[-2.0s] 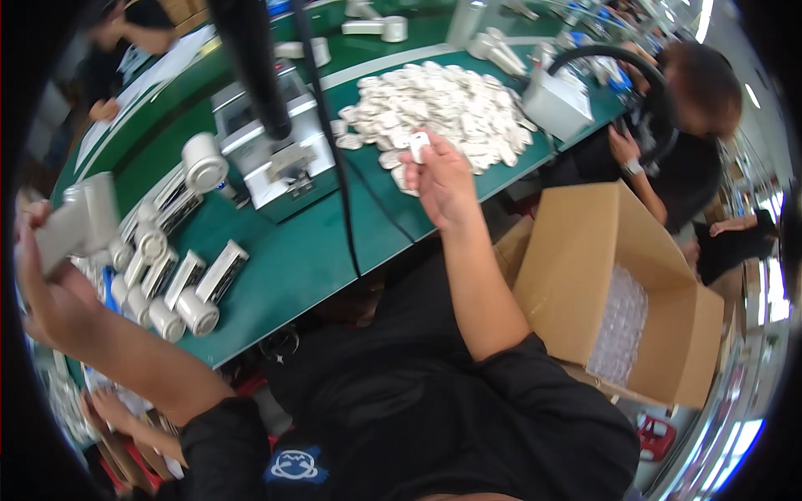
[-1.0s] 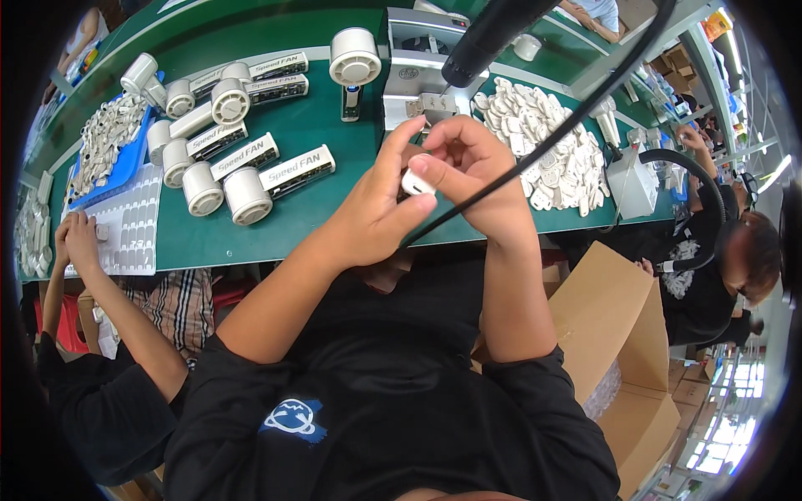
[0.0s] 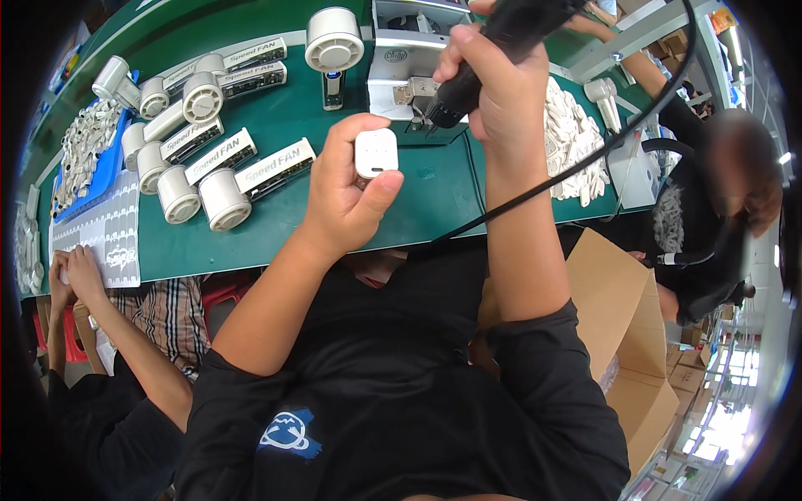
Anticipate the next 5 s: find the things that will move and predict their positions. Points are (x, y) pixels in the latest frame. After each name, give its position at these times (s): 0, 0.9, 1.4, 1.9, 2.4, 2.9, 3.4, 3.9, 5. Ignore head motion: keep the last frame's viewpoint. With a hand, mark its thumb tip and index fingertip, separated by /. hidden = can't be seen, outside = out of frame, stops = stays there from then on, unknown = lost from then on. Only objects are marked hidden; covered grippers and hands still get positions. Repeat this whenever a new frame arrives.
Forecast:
black electric screwdriver: (501, 44) (605, 80) (592, 71) (488, 34) (599, 71) (568, 53) (583, 5) (571, 3) outside
white handheld fan: (367, 173) (404, 174) (402, 174) (379, 174) (393, 172) (400, 174) (400, 175) (353, 156) (199, 59)
small white plastic end cap: (376, 153) (416, 155) (414, 157) (374, 151) (404, 152) (413, 157) (389, 158) (386, 128) hidden
left hand: (398, 174)/(384, 122) (433, 178)/(412, 125) (437, 180)/(419, 125) (398, 170)/(382, 120) (428, 178)/(406, 122) (438, 186)/(419, 133) (409, 184)/(390, 133) (407, 179)/(379, 114) (177, 89)/(183, 62)
right hand: (461, 29)/(479, 5) (663, 29)/outside outside (463, 3)/outside (669, 70)/outside (619, 56)/outside (536, 3)/outside (521, 56)/(545, 34) (491, 146)/(495, 144)

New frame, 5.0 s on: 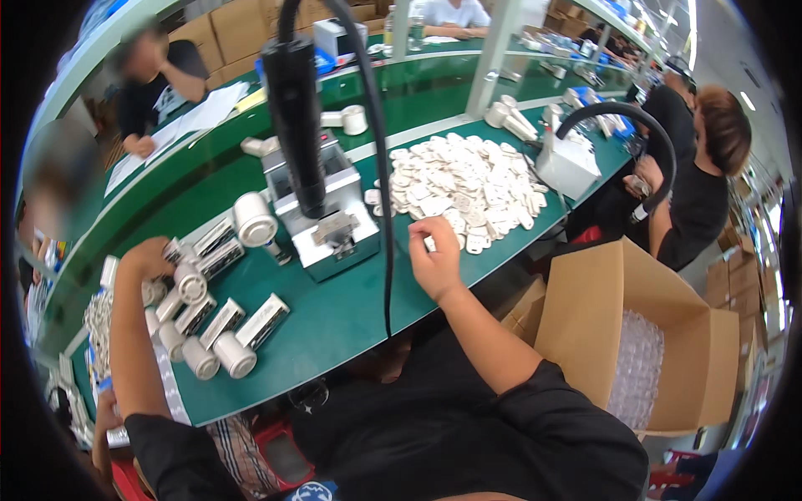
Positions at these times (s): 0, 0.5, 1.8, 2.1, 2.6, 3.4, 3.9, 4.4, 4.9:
black electric screwdriver: (296, 119) (296, 119) (296, 119) (296, 119) (296, 119) (296, 119) (296, 119) (300, 120) (358, 118)
white handheld fan: (178, 254) (162, 270) stops
white handheld fan: (262, 147) (262, 147) (191, 138) (123, 245) (332, 297) (339, 319) (326, 317) (322, 312) (334, 307)
small white plastic end cap: hidden hidden hidden hidden (383, 178) (323, 288) (312, 295) (301, 292) (315, 287)
left hand: (171, 275)/(167, 252) (160, 272)/(164, 240) (179, 122)/(167, 100) (72, 220)/(67, 203) (355, 297)/(340, 271) (354, 315)/(356, 276) (312, 306)/(326, 271) (307, 307)/(302, 269) (326, 298)/(312, 263)
right hand: (415, 235)/(415, 231) (422, 239)/(421, 236) (385, 178)/(380, 168) (378, 191)/(374, 192) (387, 188)/(385, 175) (349, 302)/(338, 286) (346, 266)/(339, 257) (270, 134)/(280, 115) (310, 121)/(311, 122)

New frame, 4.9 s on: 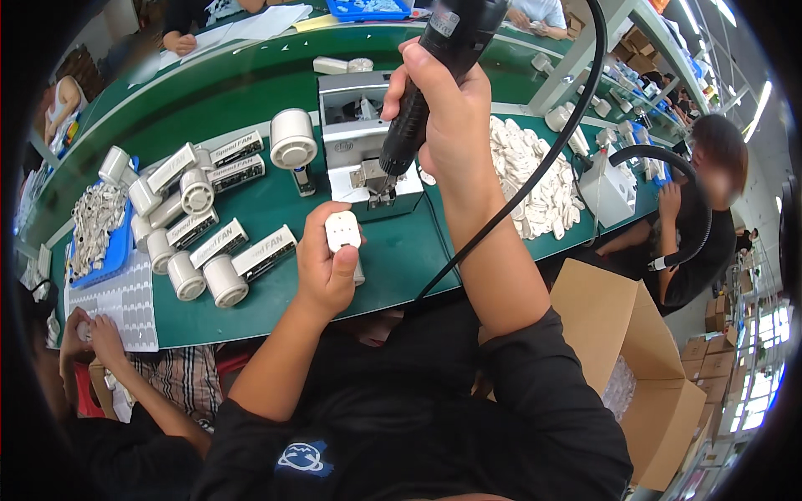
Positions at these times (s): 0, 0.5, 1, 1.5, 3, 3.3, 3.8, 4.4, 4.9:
black electric screwdriver: (436, 69) (433, 97) (494, 109) (506, 99) (425, 69) (458, 84) (422, 100) (499, 92) (470, 91)
white handheld fan: (350, 257) (349, 255) (355, 242) (361, 242) (357, 257) (354, 256) (351, 254) (352, 243) (353, 238)
small white plastic end cap: (342, 230) (342, 229) (361, 226) (367, 226) (358, 231) (351, 228) (347, 228) (359, 227) (362, 223)
left hand: (354, 246)/(343, 203) (354, 250)/(344, 202) (380, 241)/(361, 201) (388, 244)/(366, 201) (368, 248)/(355, 204) (364, 250)/(351, 201) (357, 254)/(350, 201) (375, 250)/(361, 203) (382, 244)/(363, 197)
right hand: (411, 48)/(406, 51) (399, 87)/(396, 82) (589, 17)/outside (567, 21)/(449, 7) (419, 63)/(390, 57) (500, 37)/(420, 24) (404, 65)/(399, 68) (573, 20)/(458, 10) outside/(403, 9)

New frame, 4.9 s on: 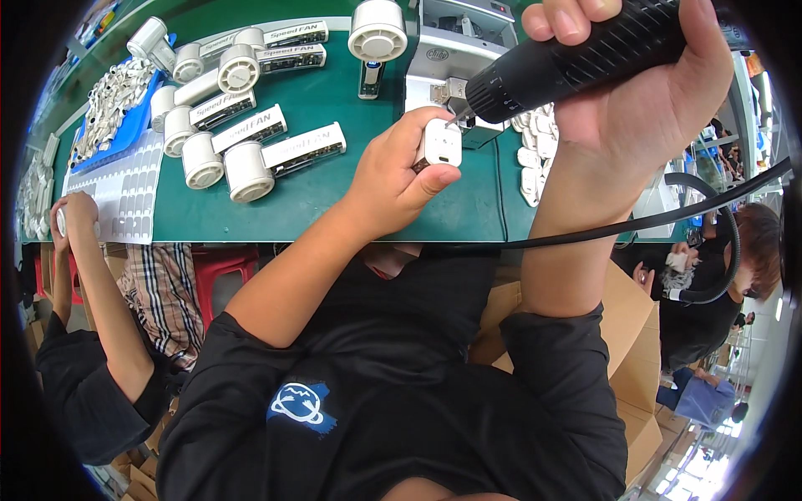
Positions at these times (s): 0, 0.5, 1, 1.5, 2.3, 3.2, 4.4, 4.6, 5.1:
black electric screwdriver: (589, 56) (595, 58) (582, 66) (572, 71) (601, 43) (578, 2) stops
white handheld fan: (426, 155) (441, 157) (436, 153) (435, 157) (184, 89) (209, 50) stops
white handheld fan: outside outside outside outside outside outside outside hidden (397, 162)
small white plastic end cap: (442, 143) (465, 145) (454, 142) (452, 145) hidden hidden hidden hidden hidden
small white plastic end cap: hidden hidden hidden hidden hidden hidden (515, 91) (509, 98) (481, 134)
left hand: (464, 172)/(446, 116) (478, 177)/(461, 122) (475, 177)/(455, 120) (474, 179)/(455, 122) outside outside unknown

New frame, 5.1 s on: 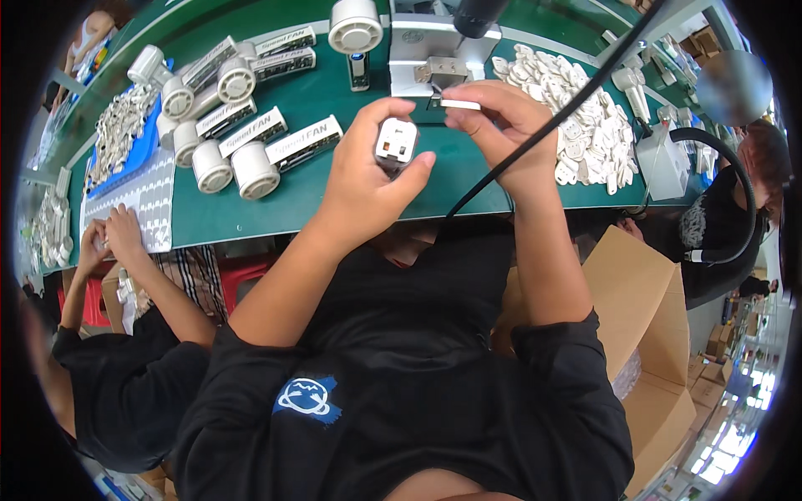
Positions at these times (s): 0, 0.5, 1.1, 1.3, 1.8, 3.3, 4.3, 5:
black electric screwdriver: (482, 13) (482, 13) (461, 17) (456, 19) (486, 35) (534, 36) (537, 52) (509, 29)
white handheld fan: (393, 148) (399, 147) (412, 153) (385, 150) (386, 148) (415, 148) (402, 156) (386, 169)
small white plastic end cap: (460, 104) (401, 132) (427, 140) (390, 127) (392, 126) (418, 128) (413, 135) (390, 135)
left hand: (428, 160)/(408, 110) (423, 153)/(402, 89) (436, 164)/(430, 116) (409, 147)/(399, 102) (418, 147)/(395, 97) (448, 154)/(418, 101) (441, 166)/(413, 109) (391, 165)/(392, 102)
right hand: (459, 114)/(456, 97) (442, 157)/(400, 126) outside outside outside outside outside outside

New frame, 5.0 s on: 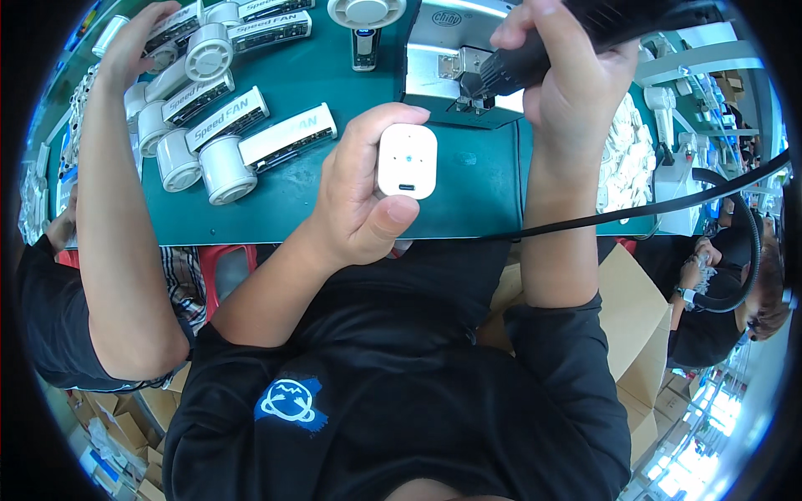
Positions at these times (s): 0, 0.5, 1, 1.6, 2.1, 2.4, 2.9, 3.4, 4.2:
black electric screwdriver: (576, 35) (597, 42) (596, 42) (650, 91) (638, 95) (614, 70) (690, 43) hidden hidden
white handheld fan: (391, 182) (394, 180) (406, 171) (424, 173) (418, 175) (405, 172) (391, 153) (179, 16) (152, 15)
small white plastic end cap: (407, 160) (412, 157) (425, 157) (450, 158) (444, 163) (428, 157) (414, 128) outside outside
left hand: (406, 214)/(413, 106) (416, 204)/(416, 110) (426, 199)/(419, 109) (463, 200)/(448, 119) (465, 210)/(449, 124) (457, 205)/(446, 121) (437, 172)/(410, 75) (198, 20)/outside (181, 18)/outside
right hand: outside (616, 19)/outside (523, 25)/outside unknown

